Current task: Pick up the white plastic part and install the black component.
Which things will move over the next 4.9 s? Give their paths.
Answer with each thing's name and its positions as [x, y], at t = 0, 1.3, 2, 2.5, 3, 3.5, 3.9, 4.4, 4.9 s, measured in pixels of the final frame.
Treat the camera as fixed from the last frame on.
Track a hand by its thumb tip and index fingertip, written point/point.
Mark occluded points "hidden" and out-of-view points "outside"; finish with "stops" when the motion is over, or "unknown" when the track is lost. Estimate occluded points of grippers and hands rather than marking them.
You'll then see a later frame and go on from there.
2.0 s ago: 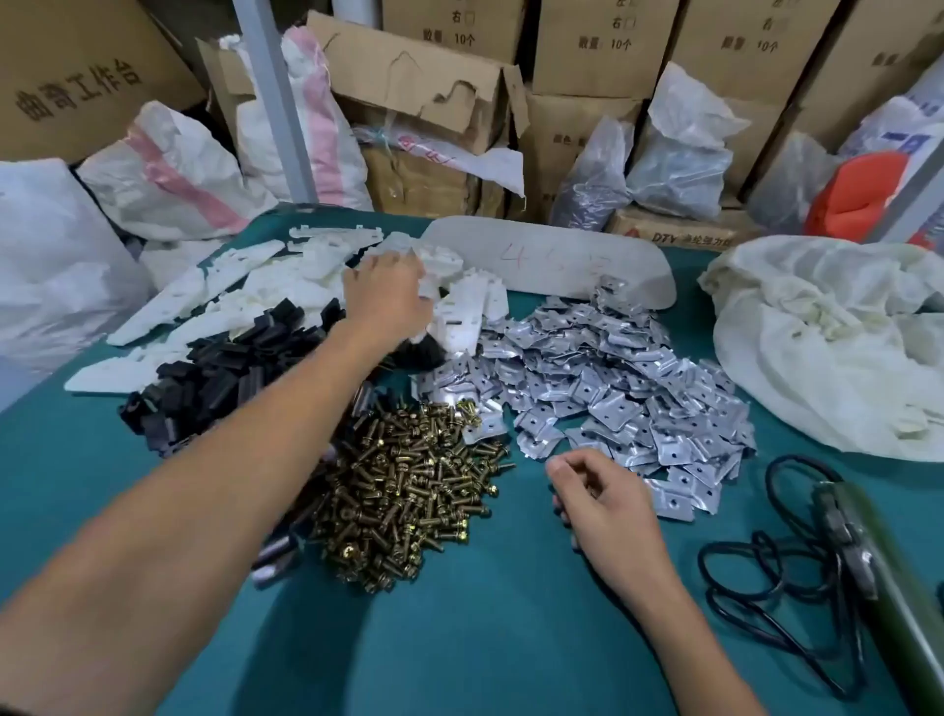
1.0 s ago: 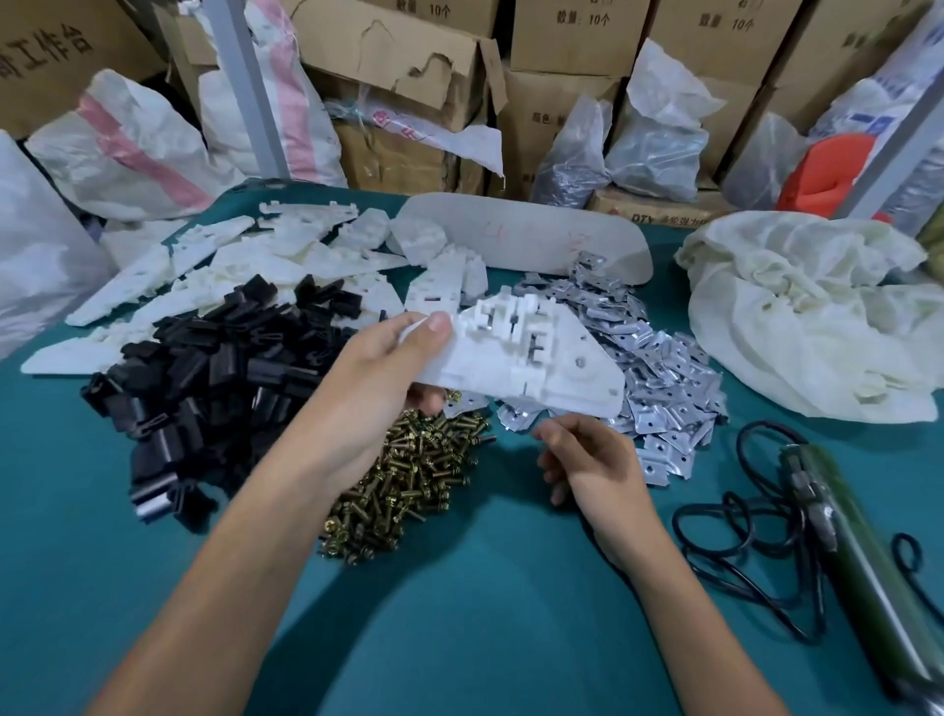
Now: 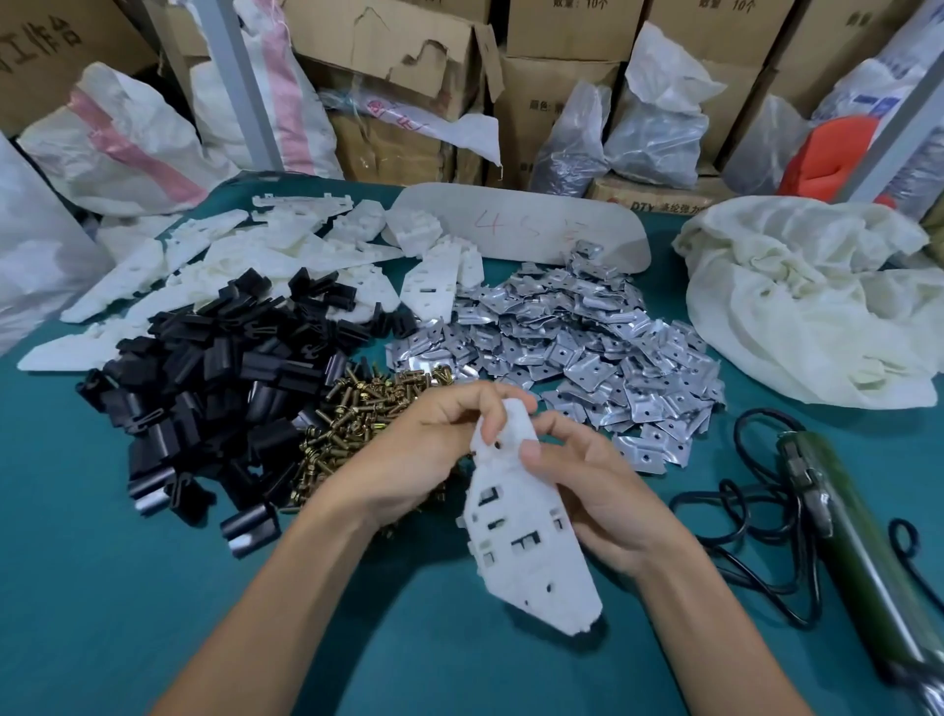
white plastic plate: [527, 524] [505, 515] [512, 507] [512, 507] [512, 507] [521, 479] [529, 477] [524, 482] [519, 498]
black plastic clip: hidden hidden [283, 289] [549, 414] [550, 443] [563, 424] [569, 419] [546, 419] [527, 436]
black plastic clip: hidden hidden hidden hidden hidden [477, 425] [485, 429] [485, 430] [474, 392]
left hand: [499, 438]/[501, 443] [308, 340]/[301, 317] [284, 284]/[286, 277] [523, 399]/[525, 385] [547, 471]/[494, 433] [540, 434]/[509, 392] [545, 434]/[529, 374] [542, 439]/[526, 381] [491, 390]/[493, 378]
right hand: [509, 451]/[511, 440] [536, 427]/[544, 439] [529, 443]/[530, 423] [543, 414]/[556, 392] [562, 427]/[550, 413] [566, 428]/[548, 405] [569, 419]/[557, 398] [548, 420]/[557, 399] [556, 407]/[562, 392]

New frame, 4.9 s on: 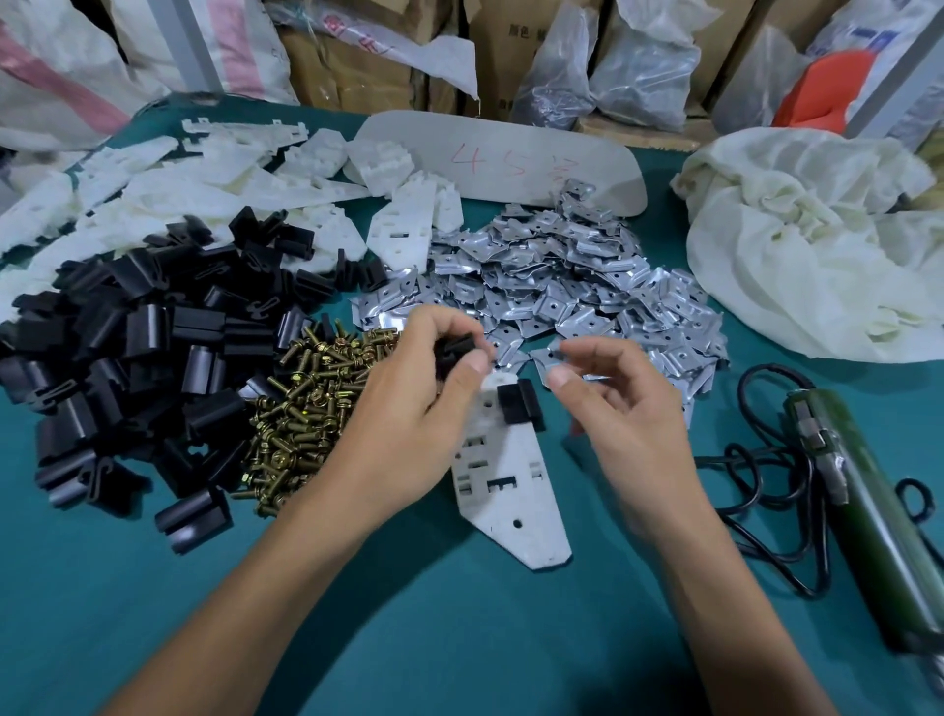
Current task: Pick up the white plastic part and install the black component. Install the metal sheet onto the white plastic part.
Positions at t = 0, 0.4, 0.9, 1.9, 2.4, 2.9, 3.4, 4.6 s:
white plastic plate: [506, 472] [506, 472] [506, 472] [504, 471] [502, 473] [528, 508] [528, 520] [528, 528]
black plastic clip: [519, 403] [519, 403] [519, 403] [519, 403] [519, 403] [567, 443] [549, 446] [546, 445]
black plastic clip: [456, 354] [550, 372] [608, 411] [557, 510] [547, 514] [554, 569] [568, 575] [573, 576]
silver metal sheet: hidden hidden hidden [637, 425] [637, 425] [639, 421] [635, 427] [587, 479]
left hand: [477, 351]/[479, 337] [530, 416]/[479, 356] [545, 491]/[504, 416] [514, 556]/[486, 528] [516, 556]/[491, 524] [527, 549]/[496, 545] [514, 541]/[491, 535] [481, 503]/[476, 500]
right hand: [553, 371]/[558, 352] [565, 362]/[550, 367] [573, 417]/[598, 389] [567, 502]/[566, 485] [546, 514]/[554, 493] [623, 425]/[633, 390] [631, 457]/[642, 417] [636, 492]/[592, 448]

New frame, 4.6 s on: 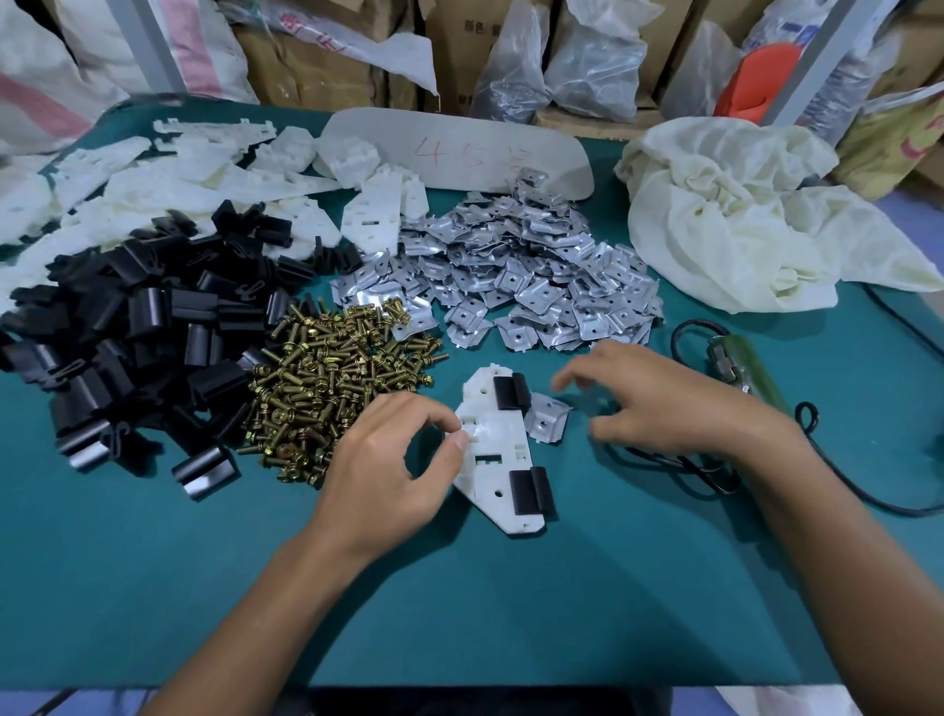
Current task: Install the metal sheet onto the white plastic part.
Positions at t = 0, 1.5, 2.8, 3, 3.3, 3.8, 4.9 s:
black plastic clip: [512, 391] [512, 391] [533, 383] [540, 368] [537, 372] [533, 373] [522, 394]
silver metal sheet: [546, 419] [471, 388] [501, 389] [514, 369] [509, 372] [504, 372] [493, 389]
left hand: [456, 437]/[452, 435] [472, 404]/[453, 361] [508, 417]/[484, 353] [514, 388]/[510, 366] [508, 383]/[503, 400] [492, 381]/[494, 402] [467, 309]/[456, 296]
right hand: [586, 425]/[549, 393] [538, 370]/[523, 372] [524, 381]/[537, 353] [536, 370]/[552, 342] [529, 371]/[548, 349] [528, 371]/[541, 348] [530, 360]/[535, 365]

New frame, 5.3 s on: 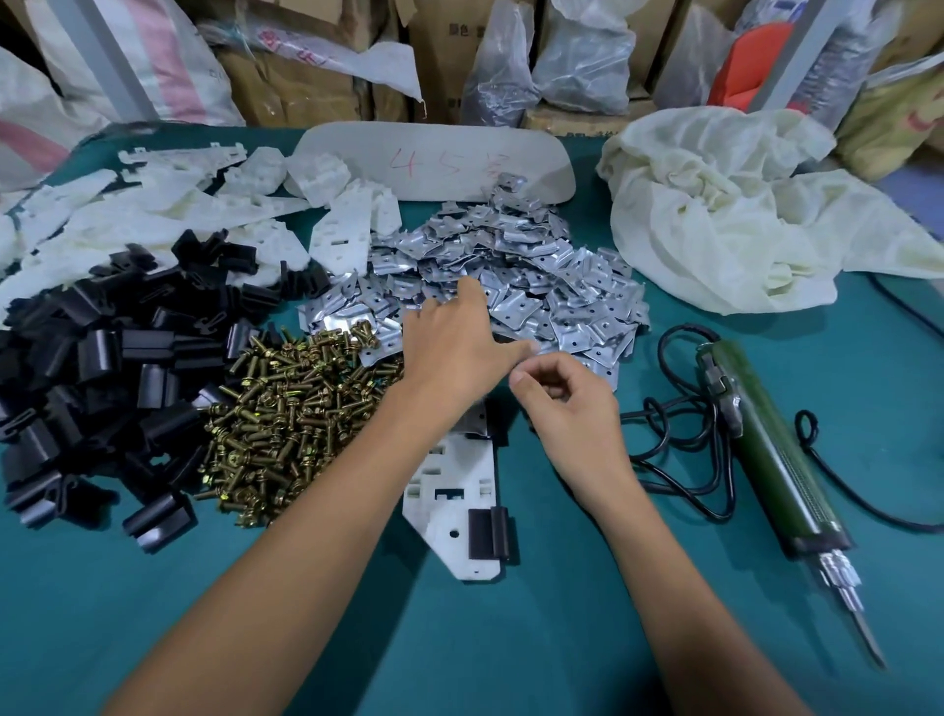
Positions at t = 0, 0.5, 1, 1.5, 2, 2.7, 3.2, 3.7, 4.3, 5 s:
white plastic plate: [454, 489] [454, 489] [454, 489] [454, 489] [454, 489] [458, 487] [454, 422] [449, 424] [436, 431] [433, 426]
black plastic clip: [496, 421] [496, 421] [496, 421] [496, 421] [496, 421] [491, 416] [500, 353] [488, 353] [472, 371] [476, 360]
black plastic clip: [490, 533] [490, 533] [490, 533] [490, 533] [490, 533] [500, 524] [505, 465] [503, 463] [493, 464] [483, 467]
silver metal sheet: [472, 422] [472, 422] [472, 422] [472, 422] [472, 422] [456, 416] [467, 346] [453, 349] [442, 367] [444, 353]
silver metal sheet: [490, 353] [489, 355] [508, 449] [483, 431] [447, 530] [463, 530] [474, 473] [477, 475] [458, 474] [450, 475]
left hand: [540, 337]/[477, 300] [505, 381]/[461, 312] [482, 483]/[458, 352] [481, 468]/[426, 351] [447, 561]/[432, 450] [463, 571]/[454, 455] [466, 511]/[455, 436] [457, 514]/[441, 442] [441, 502]/[439, 450] [438, 491]/[433, 446]
right hand: [515, 376]/[514, 381] [538, 364]/[536, 365] [550, 393]/[457, 419] [524, 459]/[489, 403] [537, 499]/[525, 501] [492, 522]/[503, 520] [495, 473]/[519, 444] [501, 474]/[518, 447] [491, 475]/[503, 459] [481, 481]/[494, 465]

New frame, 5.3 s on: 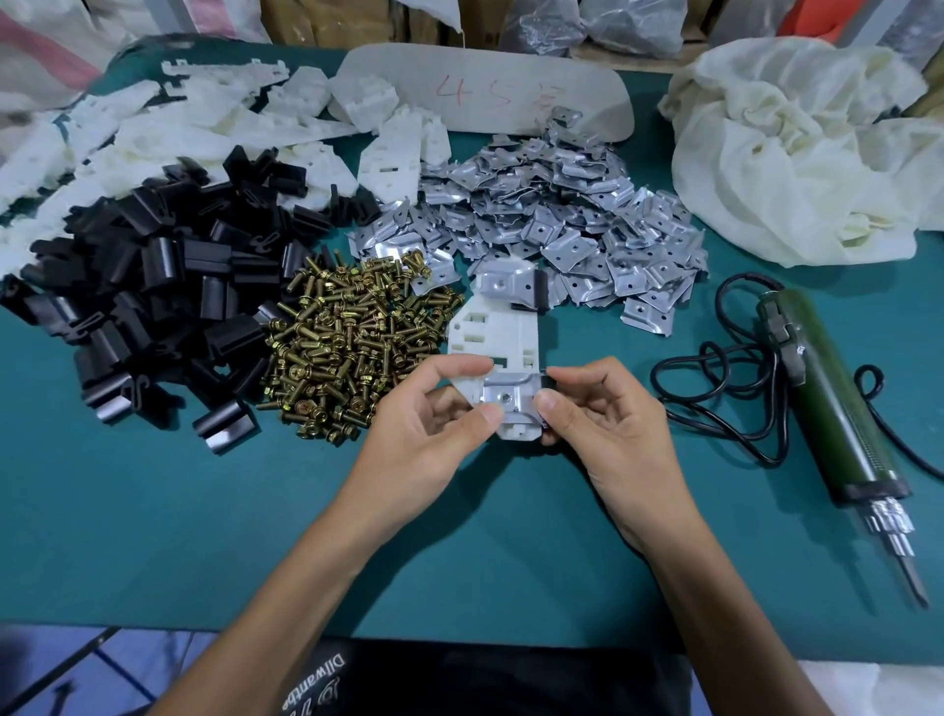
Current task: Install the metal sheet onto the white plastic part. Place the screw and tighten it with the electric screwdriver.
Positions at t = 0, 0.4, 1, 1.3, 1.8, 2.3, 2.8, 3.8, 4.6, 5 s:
white plastic plate: [499, 348] [496, 352] [516, 366] [530, 360] [526, 438] [523, 428] [524, 417] stops
black plastic clip: [540, 288] [529, 301] [534, 316] [538, 314] [444, 460] [460, 460] stops
black plastic clip: [547, 385] [545, 381] [569, 399] [587, 391] [566, 491] [582, 471] [582, 461] stops
silver metal sheet: [507, 282] [500, 295] [506, 304] [514, 300] hidden hidden hidden hidden hidden hidden
silver metal sheet: [510, 397] [506, 391] [542, 393] [559, 384] hidden hidden hidden hidden hidden hidden
brass screw: hidden hidden hidden hidden hidden hidden hidden [348, 265] [451, 406] [456, 406]
brass screw: hidden hidden hidden hidden hidden hidden hidden [392, 270] [591, 416] [581, 413]
left hand: [501, 413]/[492, 367] [506, 418]/[490, 370] [515, 428]/[516, 348] [475, 365]/[497, 317] [510, 417]/[528, 391] [520, 370]/[523, 365] [341, 272]/[354, 282] [341, 265]/[352, 256] [444, 400]/[467, 384] [449, 408]/[471, 392]
right hand: [543, 401]/[549, 383] [538, 390]/[546, 372] [530, 452]/[556, 357] [564, 426]/[595, 339] [636, 457]/[690, 362] [631, 441]/[645, 399] [444, 315]/[426, 299] [400, 273]/[404, 277] [599, 419]/[604, 408] [585, 425]/[579, 416]

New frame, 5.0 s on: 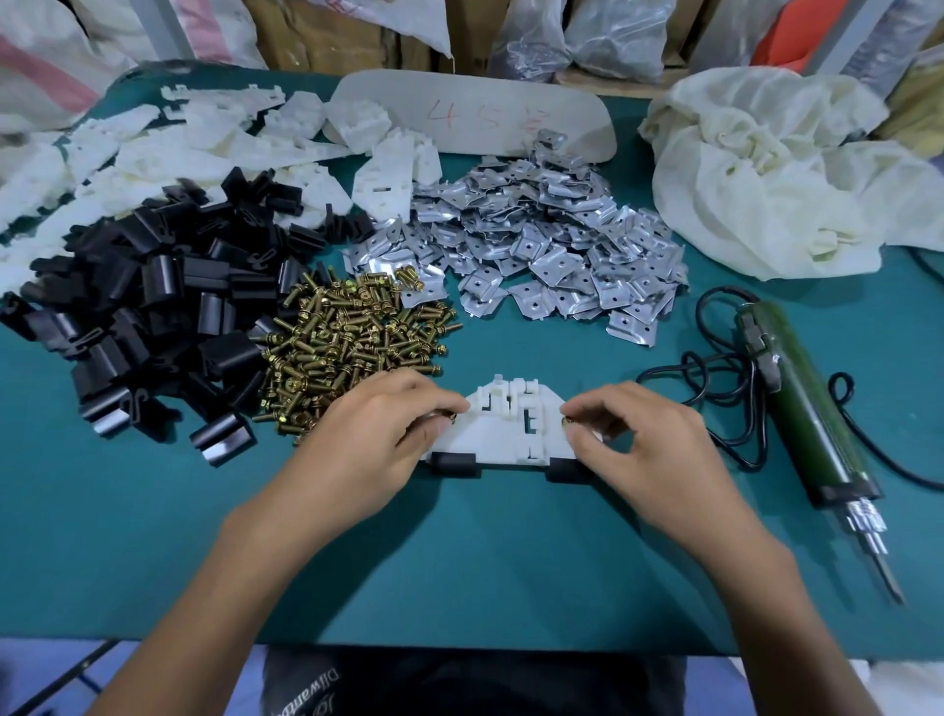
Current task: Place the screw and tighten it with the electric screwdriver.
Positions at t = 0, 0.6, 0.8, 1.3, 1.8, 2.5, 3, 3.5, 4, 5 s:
green electric screwdriver: [802, 404] [802, 404] [802, 404] [802, 404] [802, 404] [796, 402] [906, 363] [936, 256] [805, 217] [750, 196]
left hand: [441, 418]/[463, 402] [459, 425]/[469, 384] [445, 424]/[473, 375] [459, 419]/[467, 368] [454, 426]/[468, 368] [543, 477]/[529, 375] [562, 468]/[532, 363] [558, 461]/[529, 372] stops
right hand: [573, 433]/[567, 424] [567, 434]/[568, 424] [563, 433]/[563, 412] [567, 436]/[564, 423] [564, 435]/[570, 425] [762, 413]/[799, 392] outside/[863, 337] outside/[860, 200] [728, 197]/[696, 241] [612, 217]/[622, 228]

